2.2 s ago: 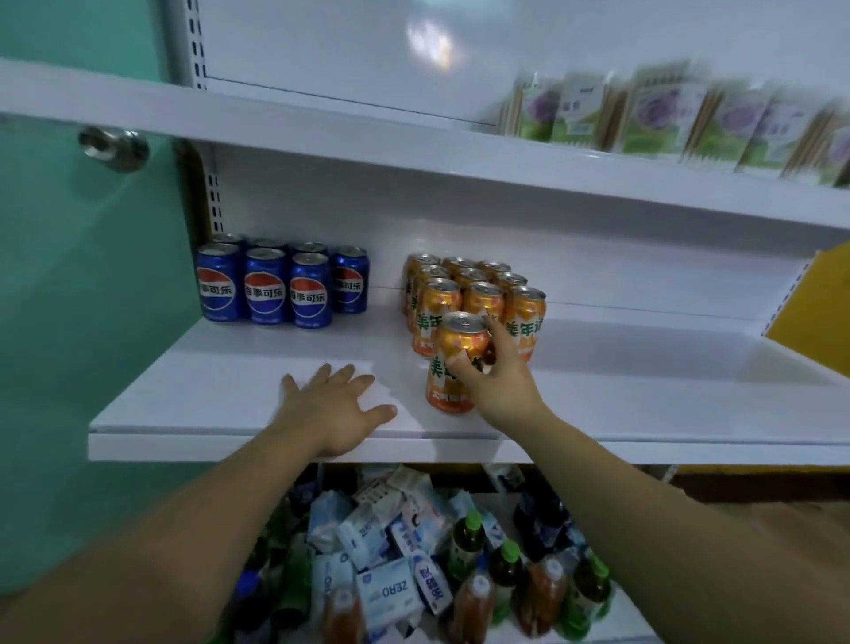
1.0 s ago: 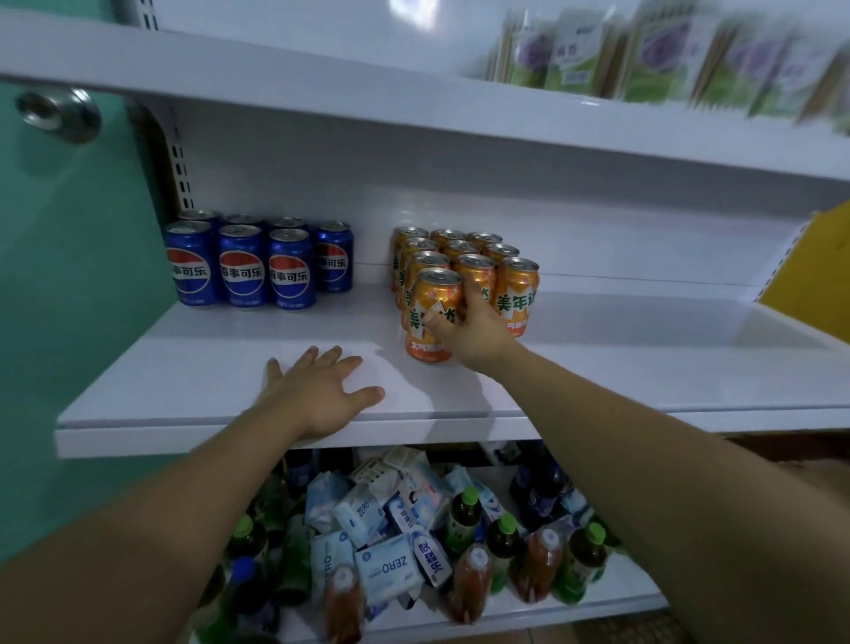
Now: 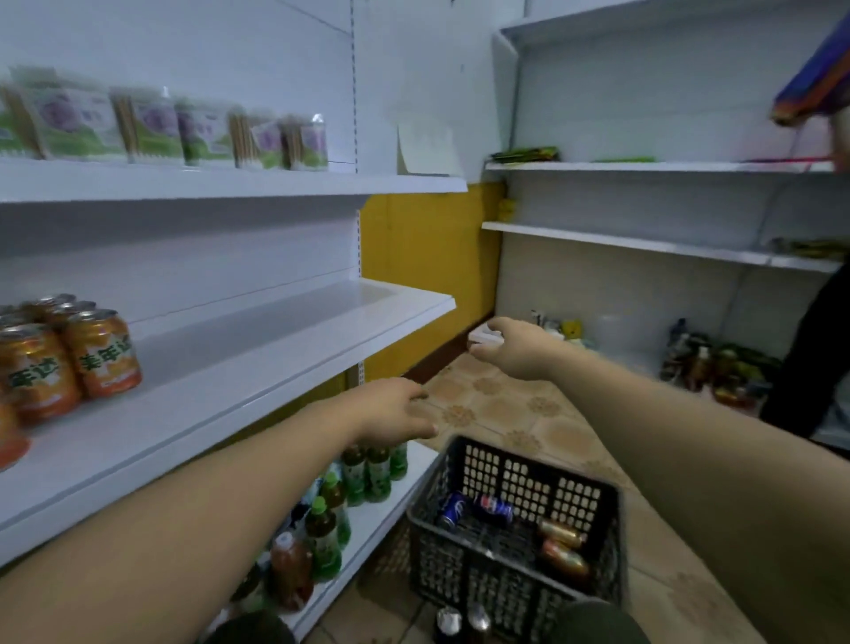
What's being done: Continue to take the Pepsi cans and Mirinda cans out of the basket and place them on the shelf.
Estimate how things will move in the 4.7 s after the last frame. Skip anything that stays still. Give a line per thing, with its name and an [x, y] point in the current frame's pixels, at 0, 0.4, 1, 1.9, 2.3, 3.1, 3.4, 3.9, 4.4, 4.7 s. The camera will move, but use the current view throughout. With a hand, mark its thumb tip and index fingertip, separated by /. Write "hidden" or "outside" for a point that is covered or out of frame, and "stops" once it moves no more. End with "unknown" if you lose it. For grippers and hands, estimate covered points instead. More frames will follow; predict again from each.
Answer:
blue Pepsi can: [452, 510] [452, 510] [452, 510] [453, 504] [469, 486] [349, 362] [191, 373] outside outside outside
left hand: [443, 427]/[428, 388] [483, 465]/[479, 440] [449, 479]/[441, 465] [442, 512]/[431, 501] [456, 490]/[437, 487] [365, 351]/[344, 324] [206, 361]/[178, 331] outside outside outside
right hand: [467, 343]/[487, 322] [511, 403]/[533, 384] [486, 453]/[498, 452] [440, 509]/[451, 521] [466, 484]/[466, 498] [333, 405]/[352, 368] [170, 428]/[204, 373] outside outside outside

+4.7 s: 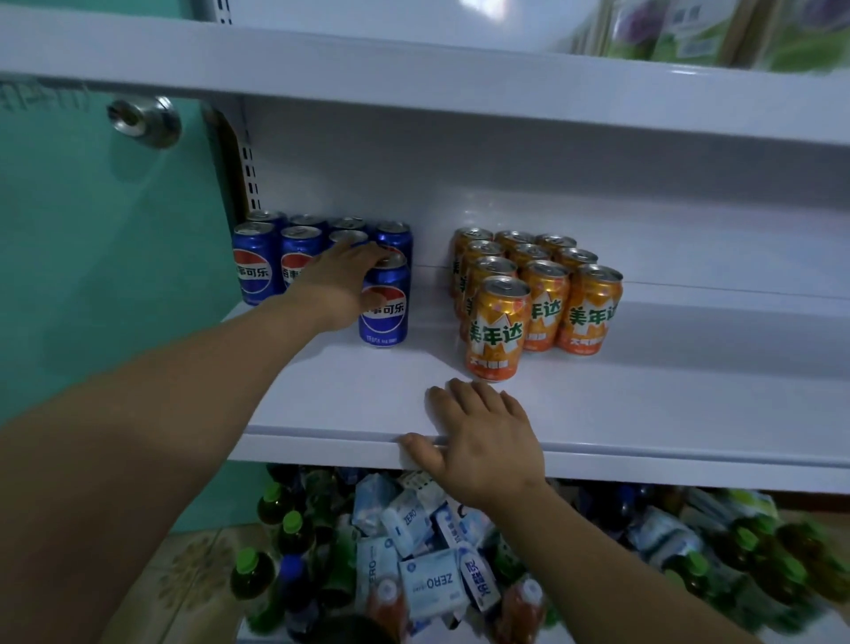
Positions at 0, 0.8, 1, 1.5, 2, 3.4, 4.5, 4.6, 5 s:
blue Pepsi can: [382, 301] [397, 275] stops
left hand: [384, 291]/[384, 243] [389, 262]/[393, 223] [390, 266]/[392, 223] [456, 393]/[445, 329] outside outside outside outside outside
right hand: [408, 431]/[436, 403] [412, 431]/[440, 403] [413, 420]/[439, 404] [500, 402]/[518, 372] outside outside outside outside outside

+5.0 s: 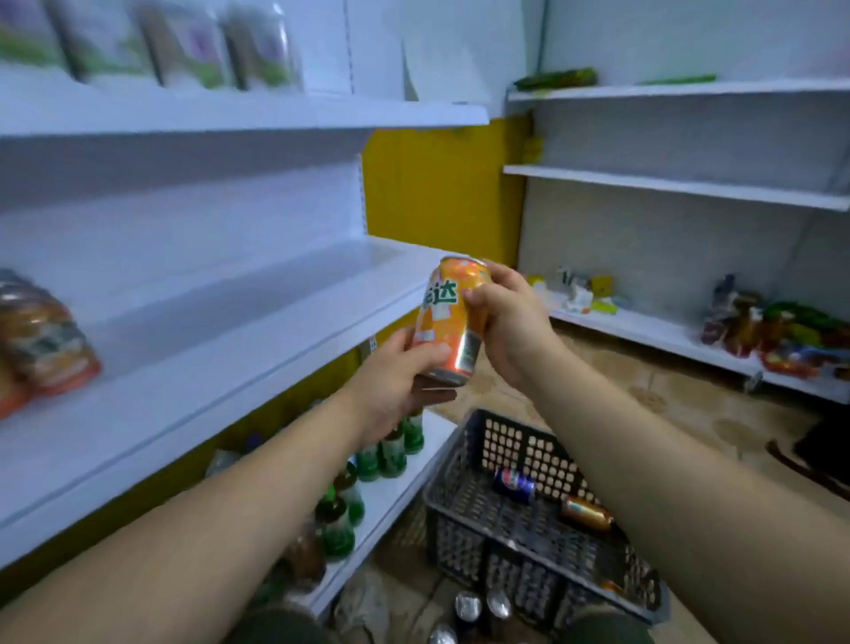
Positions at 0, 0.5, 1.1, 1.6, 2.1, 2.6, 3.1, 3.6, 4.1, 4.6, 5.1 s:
orange Mirinda can: [452, 320] [140, 387] [5, 410] outside stops
orange Mirinda can: [612, 587] [612, 587] [612, 587] [612, 587] [612, 587] [612, 587] [612, 587] [612, 587] [612, 587] [612, 587] [606, 622]
left hand: [448, 355]/[449, 337] [169, 433]/[126, 365] outside outside outside outside outside [393, 475]/[370, 415] [600, 527]/[587, 491] [556, 550]/[545, 530] [541, 558]/[514, 557]
right hand: [460, 299]/[464, 267] [107, 350]/[165, 303] outside outside outside outside [16, 353]/[70, 296] [408, 350]/[433, 296] [652, 433]/[681, 398] [615, 507]/[626, 499] [580, 590]/[600, 589]

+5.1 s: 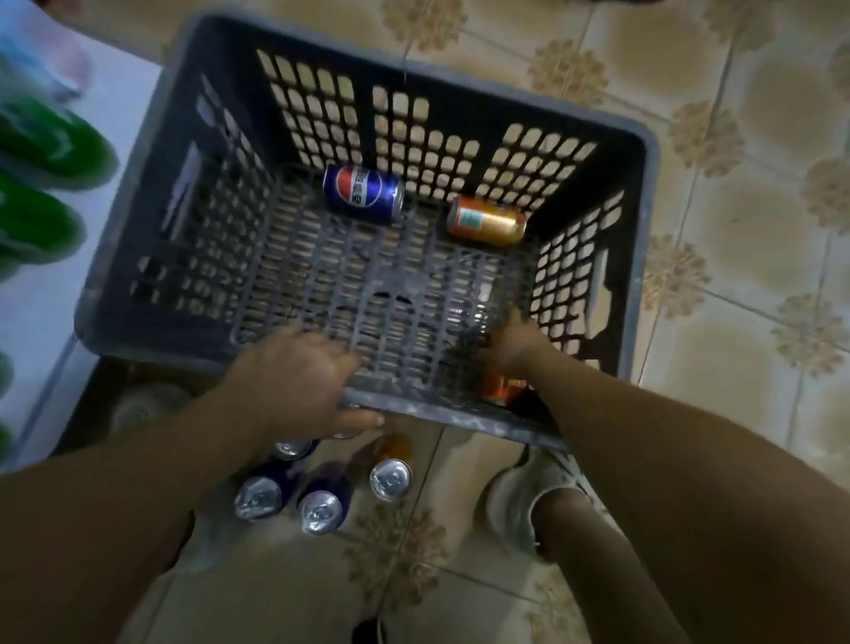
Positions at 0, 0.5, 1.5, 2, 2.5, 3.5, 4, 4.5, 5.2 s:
orange Mirinda can: [502, 372] [470, 338] hidden hidden hidden hidden hidden hidden hidden
right hand: [471, 349]/[499, 326] [454, 324]/[478, 292] unknown

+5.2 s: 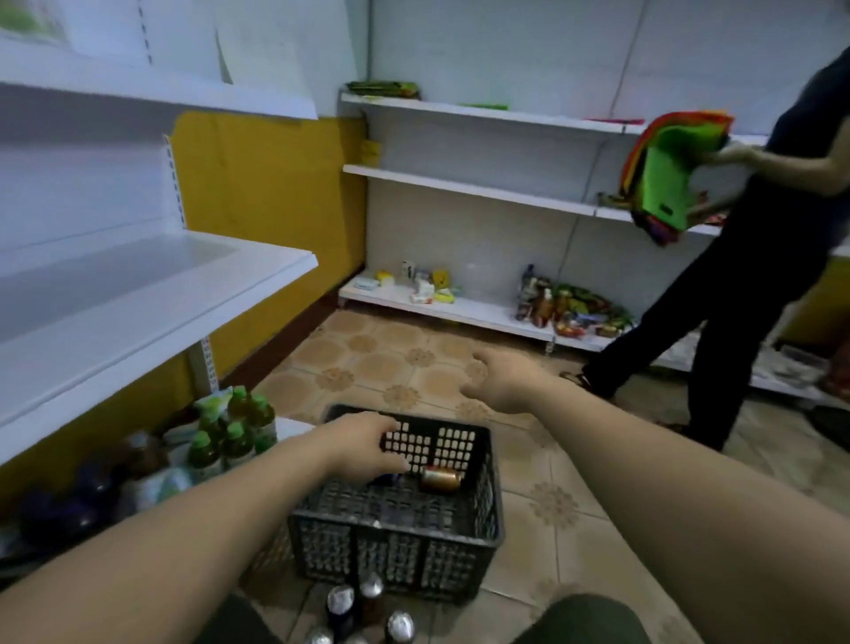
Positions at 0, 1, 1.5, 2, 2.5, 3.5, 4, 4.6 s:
blue Pepsi can: [379, 467] [379, 467] [371, 470] [368, 459] [315, 376] hidden hidden hidden
left hand: [412, 462]/[402, 430] [335, 472]/[323, 443] [334, 476]/[321, 470] [338, 462]/[328, 447] [321, 375]/[301, 340] unknown
right hand: [456, 385]/[473, 347] [387, 457]/[391, 452] [372, 486]/[385, 462] [363, 459]/[371, 469] [309, 399]/[322, 383] unknown

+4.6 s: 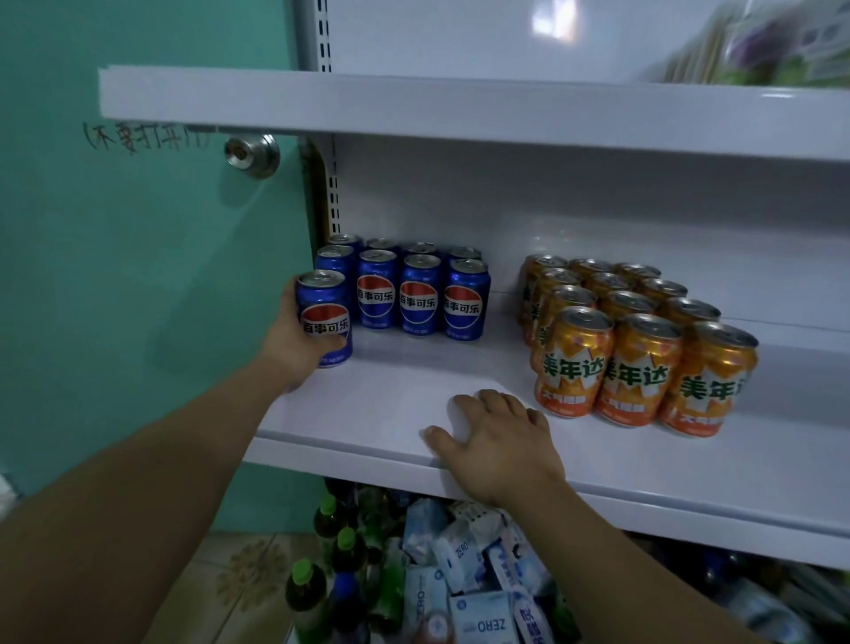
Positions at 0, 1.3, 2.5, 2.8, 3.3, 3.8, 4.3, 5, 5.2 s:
left hand: [343, 344]/[307, 280] [371, 376]/[339, 337] outside outside outside outside outside unknown
right hand: [430, 423]/[453, 392] [455, 433]/[471, 404] unknown

